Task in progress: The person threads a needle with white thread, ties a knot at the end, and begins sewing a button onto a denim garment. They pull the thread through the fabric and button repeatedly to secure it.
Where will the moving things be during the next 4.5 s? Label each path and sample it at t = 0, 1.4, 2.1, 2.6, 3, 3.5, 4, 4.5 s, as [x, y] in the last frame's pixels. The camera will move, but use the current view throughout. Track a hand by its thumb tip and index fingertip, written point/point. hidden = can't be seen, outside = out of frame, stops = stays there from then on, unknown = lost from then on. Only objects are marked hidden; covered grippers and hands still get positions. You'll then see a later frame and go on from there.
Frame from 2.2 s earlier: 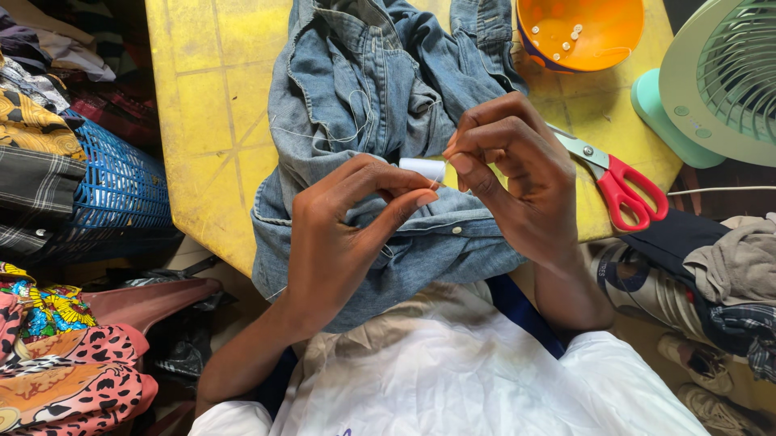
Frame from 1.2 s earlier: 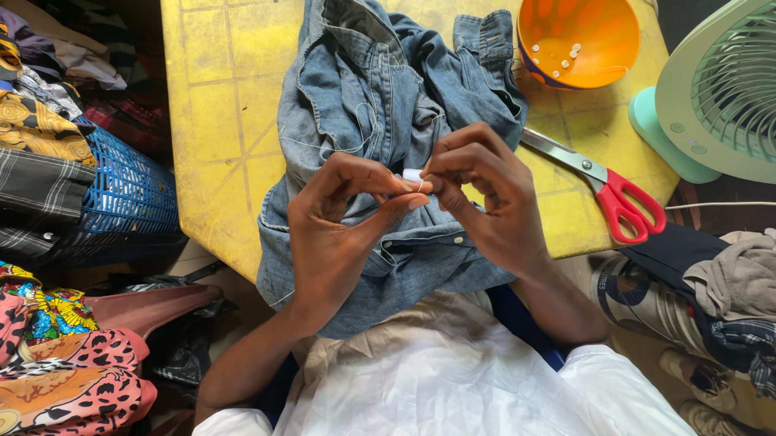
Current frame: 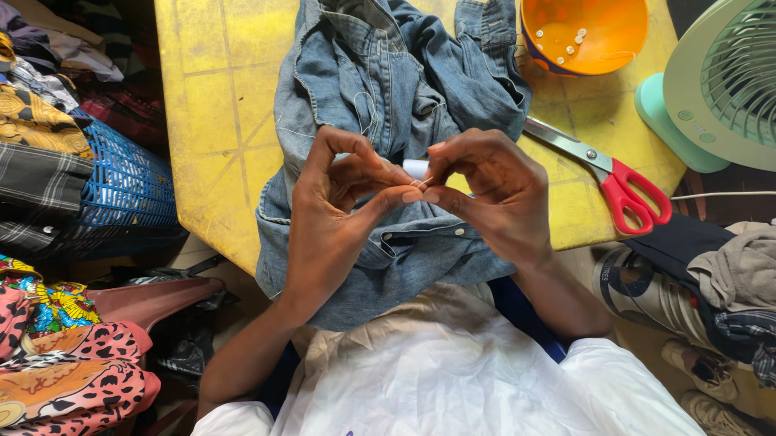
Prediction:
white thread with needle: [421, 184] [423, 183] [414, 194] [404, 196] [406, 195] [408, 205] [409, 205] [416, 198]
left hand: [407, 186]/[372, 160] [409, 183]/[359, 172] [395, 188]/[344, 187] [389, 187]/[342, 185] [395, 194]/[353, 195] [393, 199]/[341, 187] [392, 202]/[342, 183] [394, 200]/[343, 193]
right hand: [431, 196]/[439, 149] [426, 196]/[435, 150] [422, 206]/[435, 157] [412, 207]/[407, 183] [414, 199]/[412, 181] [418, 208]/[426, 187] [415, 221]/[414, 194] [427, 192]/[431, 183]

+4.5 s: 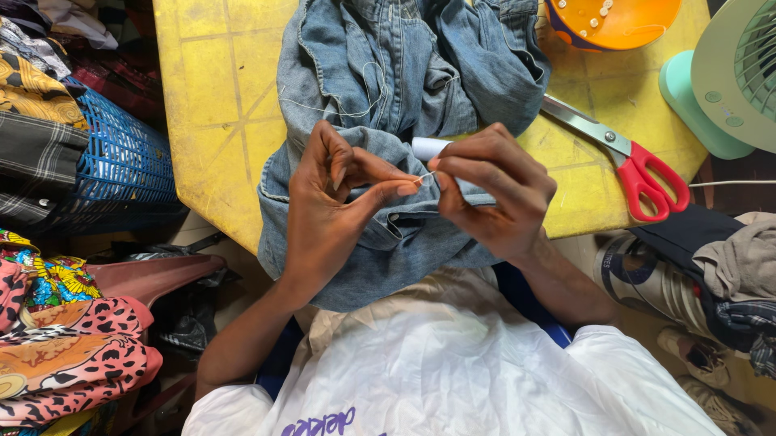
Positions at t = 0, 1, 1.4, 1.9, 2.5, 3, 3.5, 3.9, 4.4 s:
white thread with needle: [424, 177] [422, 180] [419, 183] [410, 178] [414, 173] [409, 178] [414, 182] [413, 191] [423, 192]
left hand: [400, 179]/[348, 170] [410, 188]/[369, 195] [399, 181]/[344, 191] [395, 176]/[337, 191] [398, 174]/[343, 189] [397, 176]/[340, 186] [399, 184]/[339, 182] [392, 190]/[337, 173] [405, 191]/[345, 185]
right hand: [435, 172]/[440, 162] [429, 190]/[434, 180] [415, 207]/[426, 156] [417, 193]/[420, 170] [420, 183]/[433, 151] [417, 183]/[415, 165] [421, 184]/[424, 169] [428, 196]/[435, 178] [427, 193]/[437, 177]

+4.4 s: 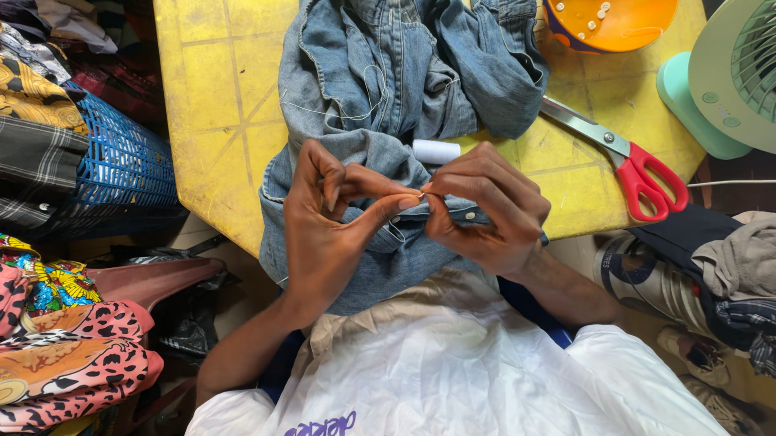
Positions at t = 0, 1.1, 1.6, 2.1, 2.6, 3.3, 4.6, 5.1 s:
white thread with needle: [422, 195] [422, 186] [424, 196] [415, 188] [411, 186] [415, 179] [417, 203] [435, 196]
left hand: [404, 194]/[344, 188] [403, 195]/[352, 204] [404, 194]/[354, 204] [397, 187]/[339, 192] [399, 181]/[342, 194] [409, 191]/[361, 213] [401, 200]/[348, 184] [409, 203]/[355, 189]
right hand: [426, 196]/[436, 180] [427, 199]/[436, 187] [444, 195]/[441, 182] [421, 202]/[428, 148] [422, 205]/[422, 184] [423, 181]/[423, 167] [431, 199]/[432, 187] [446, 191]/[456, 178]

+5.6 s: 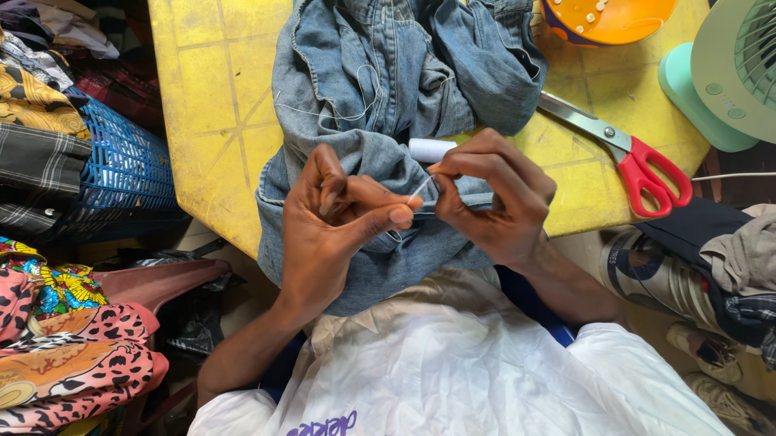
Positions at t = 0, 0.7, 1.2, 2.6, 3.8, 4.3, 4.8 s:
white thread with needle: [421, 187] [416, 187] [409, 190] [405, 183] [412, 199] [417, 197] [431, 188]
left hand: [398, 208]/[337, 197] [402, 195]/[356, 217] [390, 186]/[339, 189] [391, 182]/[337, 193] [394, 198]/[341, 181] [400, 203]/[343, 192] [397, 197]/[340, 193]
right hand: [435, 177]/[446, 162] [424, 197]/[430, 182] [418, 201]/[415, 146] [417, 196]/[408, 166] [425, 197]/[429, 184] [427, 193]/[431, 182] [457, 171]/[468, 164]

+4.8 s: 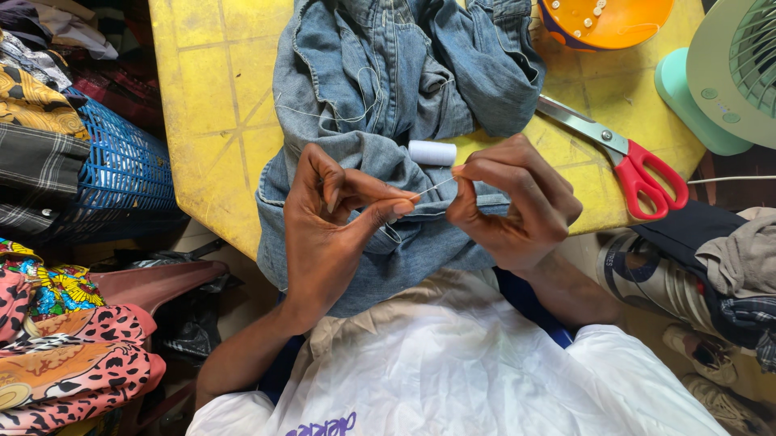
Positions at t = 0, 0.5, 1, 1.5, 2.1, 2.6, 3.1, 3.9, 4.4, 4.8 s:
red-handled scissors: [617, 143] [617, 143] [617, 143] [617, 143] [636, 171] [637, 201] [524, 207] [505, 206] [556, 191] [676, 191]
white thread with needle: [433, 188] [435, 194] [441, 181] [482, 177] [483, 229] [457, 218] [388, 251] [380, 253] [389, 246] [441, 225]
left hand: [399, 197]/[342, 192] [399, 200]/[364, 190] [436, 194]/[415, 168] [448, 202]/[470, 195] [556, 201]/[571, 184] [441, 183]/[474, 151] [377, 221]/[388, 178] [374, 227]/[382, 184] [391, 210]/[401, 158] [569, 163]/[602, 126]
right hand: [459, 171]/[470, 164] [454, 172]/[469, 164] [454, 171]/[467, 162] [490, 180]/[499, 165] [658, 224]/[670, 190] [701, 263]/[696, 214] [594, 252]/[554, 190] [574, 242]/[527, 188] [613, 231]/[575, 181] [702, 253]/[708, 207]

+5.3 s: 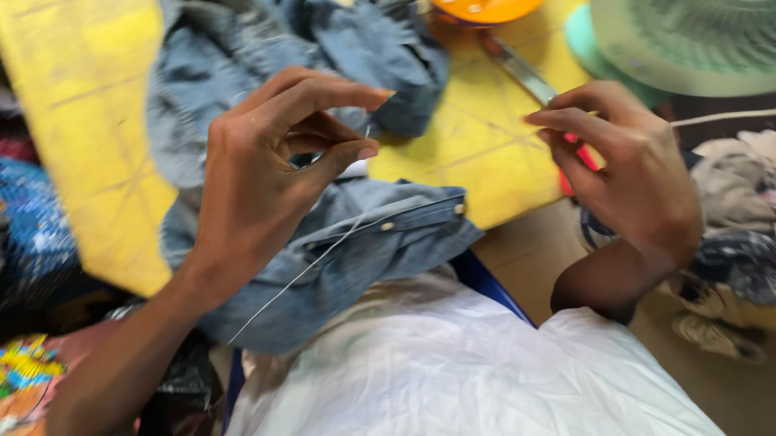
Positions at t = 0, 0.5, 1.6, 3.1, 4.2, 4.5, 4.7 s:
white thread with needle: [358, 222] [272, 219] [314, 219] [333, 192] [323, 199] [336, 181] [347, 166]
left hand: [372, 153]/[380, 101] [252, 181]/[233, 156] [200, 153]/[206, 125] [310, 210]/[302, 199] [303, 214]/[292, 197] [301, 220]/[295, 207] [291, 219]/[292, 199]
right hand: [549, 142]/[537, 118] [315, 292]/[285, 271] [345, 216]/[332, 202] [352, 184]/[346, 177] [337, 219]/[306, 173] [371, 163]/[371, 154] [400, 134]/[400, 127]

